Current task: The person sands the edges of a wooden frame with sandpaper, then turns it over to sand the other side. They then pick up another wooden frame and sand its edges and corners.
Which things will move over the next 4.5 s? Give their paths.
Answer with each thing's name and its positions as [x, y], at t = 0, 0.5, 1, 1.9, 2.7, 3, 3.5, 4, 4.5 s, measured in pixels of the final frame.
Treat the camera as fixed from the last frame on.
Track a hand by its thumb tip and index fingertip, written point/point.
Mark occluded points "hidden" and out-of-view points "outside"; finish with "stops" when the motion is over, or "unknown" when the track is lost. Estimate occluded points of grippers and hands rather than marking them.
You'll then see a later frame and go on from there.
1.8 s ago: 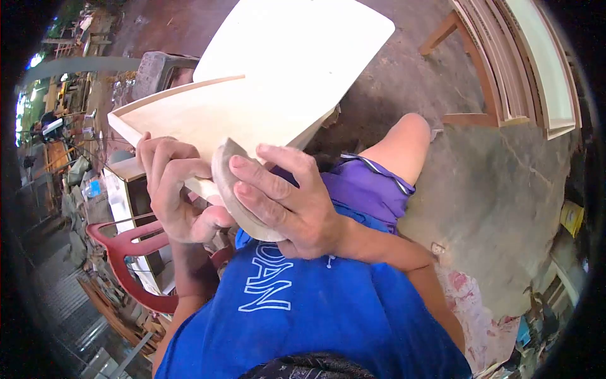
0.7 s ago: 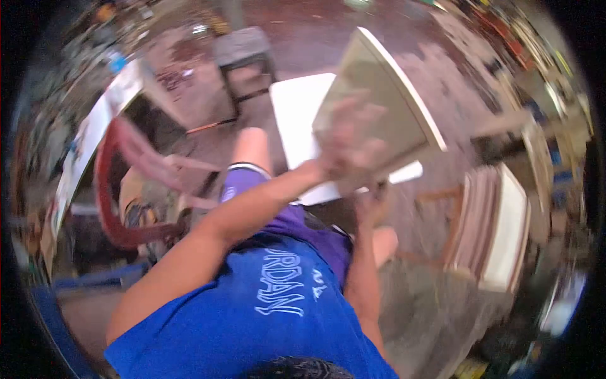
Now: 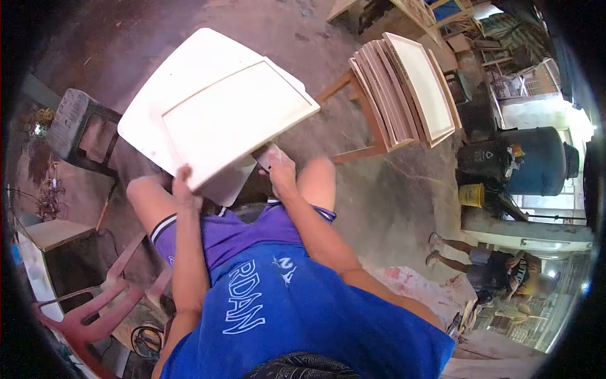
light wooden tray-like frame: [237, 118] [184, 124] [197, 128] [247, 109] [237, 112] [239, 108] [237, 114] [209, 120] [209, 123]
folded gray sandpaper: [270, 156] [281, 163] [227, 174] [224, 184] [226, 191] [225, 185] stops
left hand: [185, 165]/[189, 160] [121, 171]/[118, 164] [157, 177]/[123, 142] [208, 172]/[211, 130] [202, 173]/[204, 136] [197, 173]/[208, 132] [190, 174]/[195, 135] [139, 189]/[144, 146] [136, 191]/[142, 145]
right hand: [270, 151]/[265, 152] [279, 168]/[281, 156] [232, 181]/[229, 169] [232, 193]/[222, 171] [228, 203]/[225, 172] [229, 195]/[223, 169] [235, 189]/[223, 169] [235, 186]/[228, 174] [231, 186]/[227, 174]

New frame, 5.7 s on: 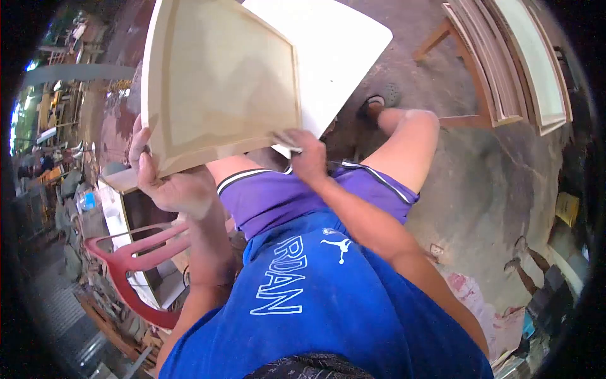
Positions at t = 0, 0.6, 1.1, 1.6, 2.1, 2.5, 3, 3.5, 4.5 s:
light wooden tray-like frame: [225, 81] [228, 81] [216, 77] [195, 71] [191, 73] [205, 103] [217, 78] [225, 65] [229, 49]
folded gray sandpaper: [286, 143] [282, 147] [224, 164] [223, 145] [213, 167] [316, 153] hidden hidden [324, 102]
left hand: [142, 161]/[143, 126] [148, 162]/[150, 125] [149, 161]/[152, 126] [157, 159]/[160, 117] [152, 165]/[155, 128] [161, 159]/[161, 121] unknown
right hand: [294, 148]/[286, 131] [293, 153]/[283, 132] [241, 174]/[228, 138] [231, 169]/[204, 127] [220, 191]/[189, 141] [306, 100]/[310, 89] [374, 101]/[374, 100] [331, 139]/[337, 135] [317, 101]/[320, 86]

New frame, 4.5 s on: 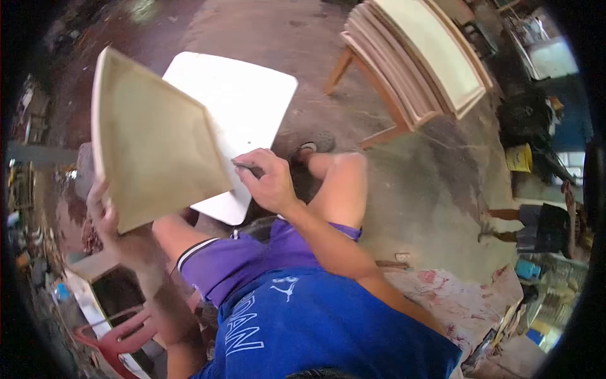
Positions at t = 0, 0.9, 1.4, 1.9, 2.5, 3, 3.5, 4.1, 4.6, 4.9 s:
light wooden tray-like frame: [161, 142] [145, 143] [154, 152] [120, 174] [116, 180] [132, 167] [149, 163] [151, 155] [154, 159] [189, 155]
folded gray sandpaper: [249, 169] [167, 205] [227, 191] [232, 193] [220, 195] [205, 197] [234, 187] [204, 205] [295, 188] [253, 194]
left hand: [106, 212]/[107, 175] [129, 201]/[123, 161] [113, 208]/[111, 172] [119, 209]/[123, 177] [127, 211]/[130, 179] [122, 208]/[124, 173] [114, 211]/[116, 180] [135, 215]/[126, 184] [145, 187]/[138, 176] [159, 139]/[159, 131]
right hand: [243, 169]/[242, 155] [172, 207]/[155, 199] [227, 192]/[218, 187] [230, 191]/[230, 186] [212, 200]/[212, 195] [209, 202]/[197, 189] [235, 191]/[238, 189] [207, 205]/[191, 196] [288, 180]/[285, 175] [250, 195]/[246, 192]

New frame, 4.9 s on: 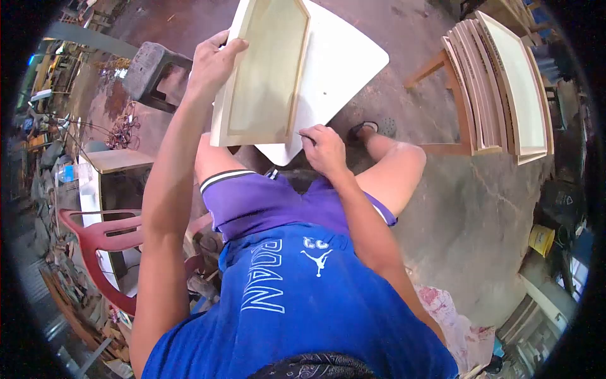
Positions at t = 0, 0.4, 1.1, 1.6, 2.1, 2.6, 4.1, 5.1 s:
light wooden tray-like frame: [265, 71] [259, 75] [260, 77] [258, 75] [258, 76] [269, 58] [261, 71] [264, 75]
folded gray sandpaper: [308, 138] [293, 141] [283, 142] [285, 140] [290, 142] [261, 138] [258, 141] [300, 141]
right hand: [305, 139]/[302, 134] [294, 142]/[294, 141] [283, 144]/[282, 138] [284, 141]/[277, 133] [289, 142]/[284, 135] [262, 142]/[254, 131] [261, 145]/[255, 134] [298, 146]/[293, 133]

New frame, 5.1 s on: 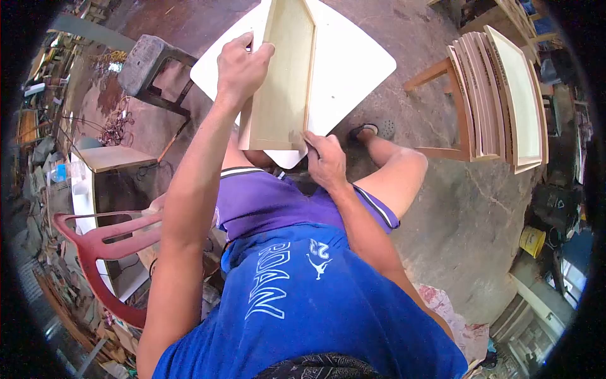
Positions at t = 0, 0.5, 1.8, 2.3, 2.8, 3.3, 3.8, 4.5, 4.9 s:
light wooden tray-like frame: [282, 78] [285, 78] [297, 51] [296, 50] [292, 47] [292, 44] [291, 45] [295, 53] [296, 54]
folded gray sandpaper: [311, 146] [301, 148] [277, 153] [278, 150] [291, 149] [283, 148] [291, 147] [305, 148] [302, 148]
left hand: [267, 46]/[262, 48] [274, 46]/[268, 45] [282, 45]/[280, 37] [278, 45]/[271, 34] [274, 48]/[266, 35] [276, 44]/[272, 30] [273, 44]/[267, 31] [277, 48]/[275, 35] [275, 47]/[273, 37]
right hand: [309, 151]/[304, 137] [305, 153]/[299, 143] [290, 158]/[276, 137] [290, 156]/[279, 141] [292, 157]/[280, 139] [290, 155]/[276, 136] [295, 157]/[283, 142] [305, 153]/[302, 143] [304, 151]/[301, 146]

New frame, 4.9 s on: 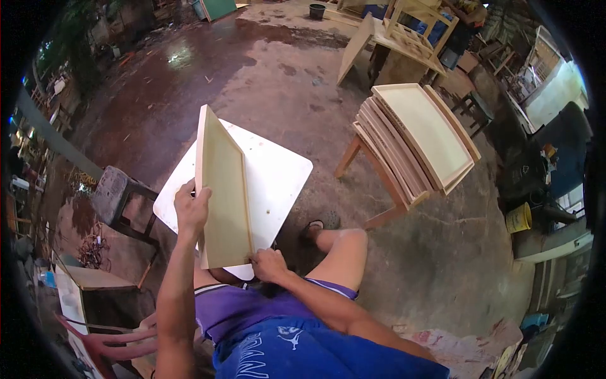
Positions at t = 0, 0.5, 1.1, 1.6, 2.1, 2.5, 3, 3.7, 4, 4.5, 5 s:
light wooden tray-like frame: [223, 191] [224, 192] [219, 195] [215, 211] [217, 212] [217, 203] [214, 195] [209, 194] [212, 193] [223, 189] [230, 187]
folded gray sandpaper: [254, 261] [231, 265] [244, 261] [251, 260] [251, 260] [255, 261] [264, 273] [256, 265] [245, 268] [252, 261] [251, 260]
left hand: [207, 191]/[205, 181] [202, 191]/[201, 180] [203, 189]/[201, 179] [195, 191]/[191, 184] [202, 192]/[196, 181] [204, 199]/[197, 197] [235, 262]/[227, 255] [225, 253]/[219, 247] [228, 260]/[221, 253] [241, 259]/[236, 252] [243, 262]/[240, 256]
right hand: [256, 263]/[253, 259] [233, 272]/[224, 262] [247, 267]/[241, 261] [255, 264]/[250, 258] [254, 266]/[252, 261] [256, 265]/[254, 262] [257, 263]/[254, 259] [257, 264]/[249, 257] [248, 270]/[245, 267] [250, 262]/[251, 260] [248, 261]/[247, 258]

